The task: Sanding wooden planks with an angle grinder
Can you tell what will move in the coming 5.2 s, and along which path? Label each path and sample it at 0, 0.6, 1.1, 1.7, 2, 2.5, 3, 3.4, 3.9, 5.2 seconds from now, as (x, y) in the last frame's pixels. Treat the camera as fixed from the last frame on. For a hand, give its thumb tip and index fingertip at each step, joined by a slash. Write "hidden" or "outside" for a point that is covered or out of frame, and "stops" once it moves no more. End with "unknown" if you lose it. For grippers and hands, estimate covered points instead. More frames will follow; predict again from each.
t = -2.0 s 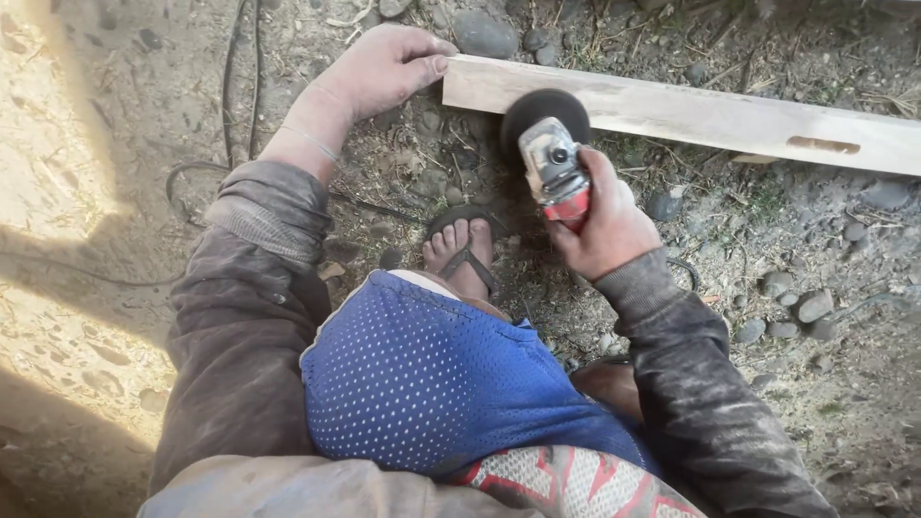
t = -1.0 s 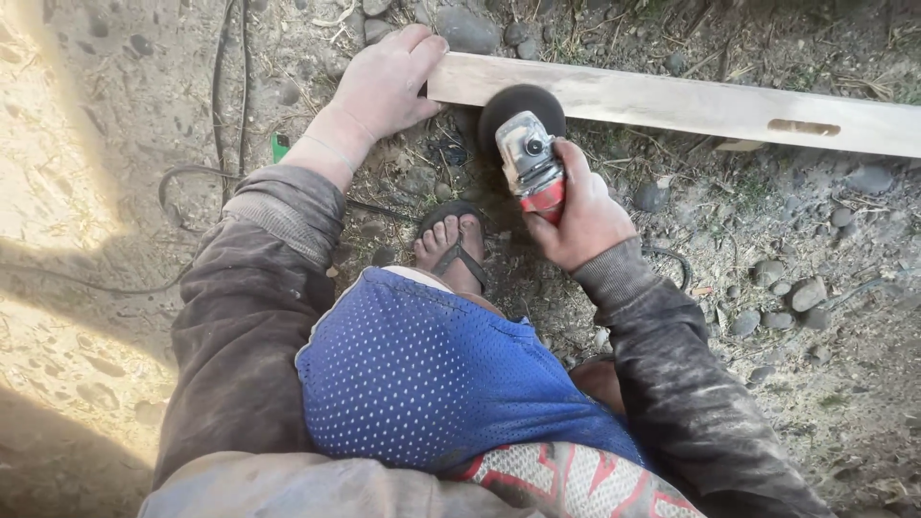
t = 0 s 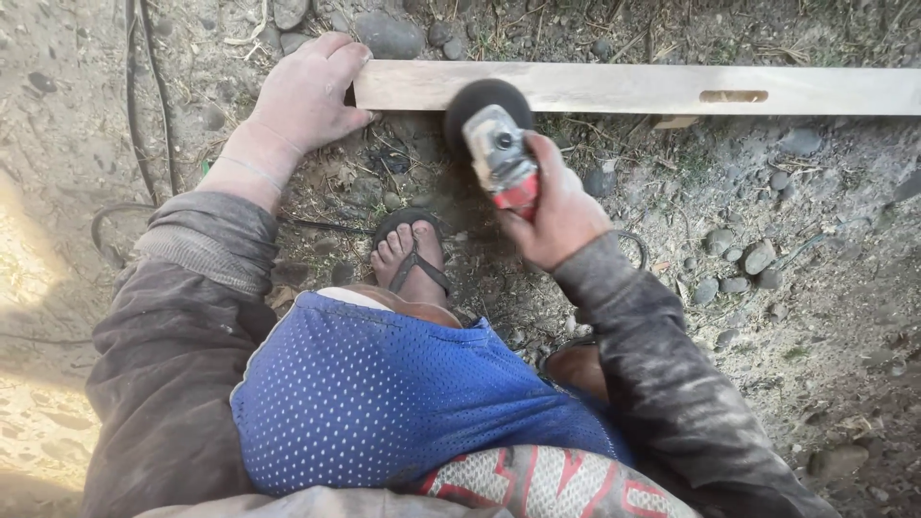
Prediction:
red angle grinder: (511, 180) (646, 180) (591, 183) (540, 194) (582, 197) (616, 187) (656, 197) (600, 196) (441, 183) (585, 151)
pale slotted wooden plank: (655, 89) (638, 85) (668, 83) (659, 92) (660, 90) (659, 89) (669, 95) (615, 107) (625, 107) (685, 115)
left hand: (356, 108)/(359, 51) (372, 110)/(364, 51) (378, 111)/(378, 57) (367, 108)/(371, 57) (365, 111)/(368, 58) (368, 114)/(373, 58) (373, 111)/(379, 56) (370, 114)/(366, 63) (342, 45)/(369, 70) (399, 115)/(396, 67)
right hand: (515, 203)/(532, 137) (626, 200)/(679, 128) (579, 210)/(612, 140) (536, 216)/(568, 148) (573, 216)/(606, 152) (600, 212)/(640, 142) (638, 218)/(689, 150) (585, 218)/(628, 148) (458, 209)/(457, 134) (567, 191)/(620, 85)

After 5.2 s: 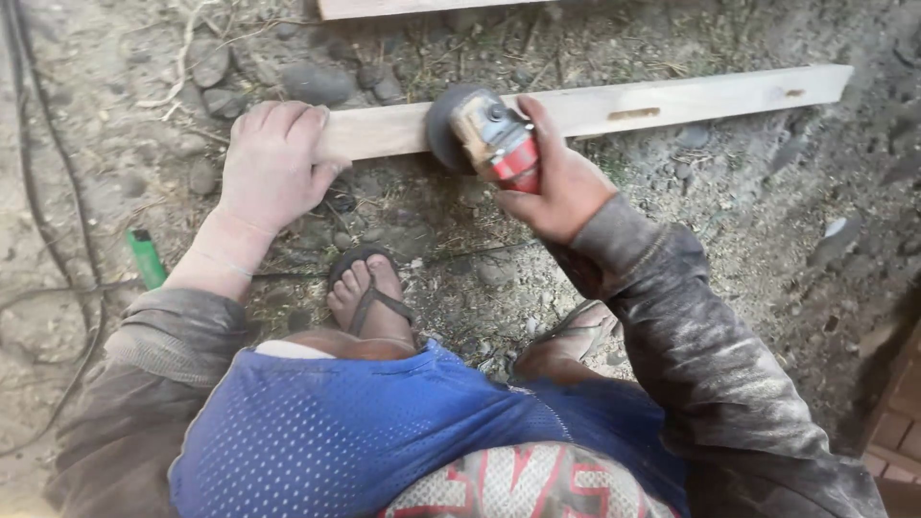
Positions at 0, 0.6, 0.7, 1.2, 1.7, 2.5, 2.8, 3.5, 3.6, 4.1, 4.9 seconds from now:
red angle grinder: (511, 158) (769, 201) (779, 230) (739, 255) (725, 258) (722, 245) (715, 256) (702, 274) (699, 269) (761, 187) (797, 156)
pale slotted wooden plank: (590, 111) (667, 84) (683, 85) (659, 95) (653, 116) (664, 112) (720, 101) hidden hidden hidden hidden
pale slotted wooden plank: (417, 4) (417, 4) (417, 4) (417, 4) (417, 4) (417, 4) (417, 4) (417, 4) outside (558, 48) (552, 66)
left hand: (331, 156)/(318, 113) (410, 131)/(386, 98) (413, 119)/(390, 117) (431, 143)/(431, 146) (446, 189)/(444, 161) (460, 167)/(457, 160) (475, 178)/(470, 140) outside (571, 7)/outside (512, 45)/outside (527, 39)/outside
right hand: (503, 197)/(528, 94) (751, 208)/(827, 158) (762, 233)/(836, 187) (750, 251)/(797, 226) (729, 254)/(773, 227) (713, 248)/(768, 204) (717, 251)/(756, 225) (714, 268)/(732, 249) (708, 264)/(731, 242) (745, 185)/(808, 151) (770, 160)/(838, 137)

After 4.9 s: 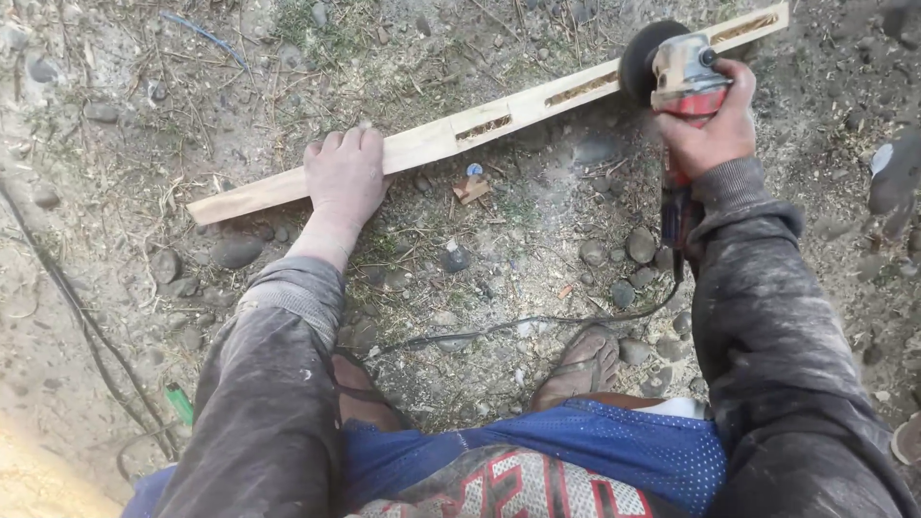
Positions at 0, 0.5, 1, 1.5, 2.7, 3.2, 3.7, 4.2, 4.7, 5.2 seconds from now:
red angle grinder: (688, 107) (607, 133) (808, 77) (741, 88) (548, 155) (838, 83) (531, 133) (800, 64) (611, 104) (365, 184)
pale slotted wooden plank: (489, 122) (488, 123) (491, 128) (472, 123) (470, 108) (497, 108) (470, 96) (485, 118) (465, 97) (339, 157)
left hand: (380, 167)/(369, 136) (389, 166)/(367, 135) (387, 171)/(368, 139) (377, 171)/(354, 139) (398, 164)/(366, 128) (408, 171)/(378, 131) (368, 146)/(363, 127) (381, 153)/(379, 137) (350, 187)/(324, 140) (120, 218)/(214, 198)
right hand: (664, 125)/(716, 67) (600, 158)/(622, 84) (782, 95)/(856, 39) (721, 113)/(781, 42) (542, 178)/(562, 106) (818, 80)/(903, 44) (542, 167)/(551, 81) (779, 76)/(845, 9) (600, 119)/(626, 38) (373, 208)/(351, 139)

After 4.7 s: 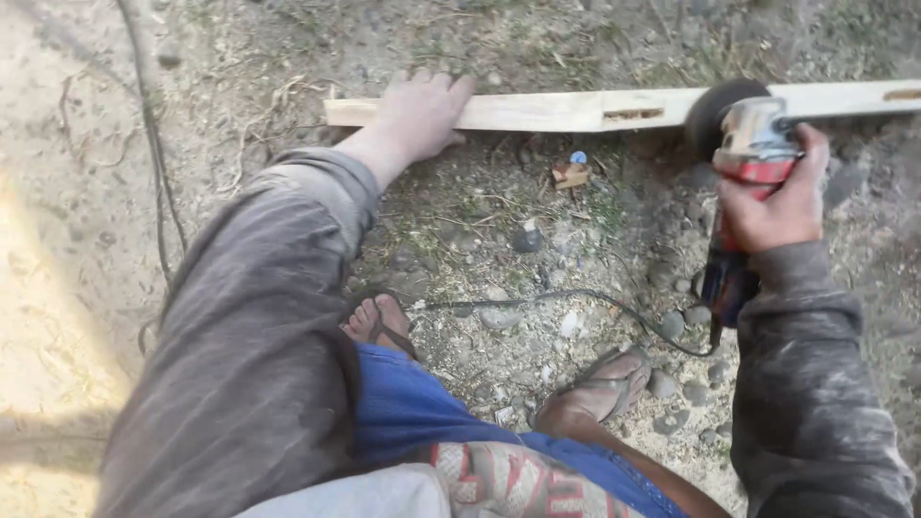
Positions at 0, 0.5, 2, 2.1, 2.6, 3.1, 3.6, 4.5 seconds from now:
red angle grinder: (751, 180) (495, 142) (677, 160) (682, 147) (610, 141) (658, 146) (514, 145) (488, 150)
pale slotted wooden plank: (626, 109) (547, 101) (583, 104) (580, 101) (580, 95) (584, 97) (552, 95) (573, 104)
left hand: (459, 138)/(460, 84) (252, 56)/(334, 84) (338, 104)/(336, 91) (336, 103)/(346, 87) (325, 99)/(340, 83) (327, 99)/(339, 82) (328, 93)/(344, 88) (332, 97)/(337, 96)
right hand: (732, 189)/(802, 129) (489, 168)/(508, 94) (655, 171)/(712, 117) (658, 157)/(720, 107) (587, 157)/(635, 94) (646, 156)/(698, 94) (508, 163)/(526, 96) (489, 181)/(495, 105)

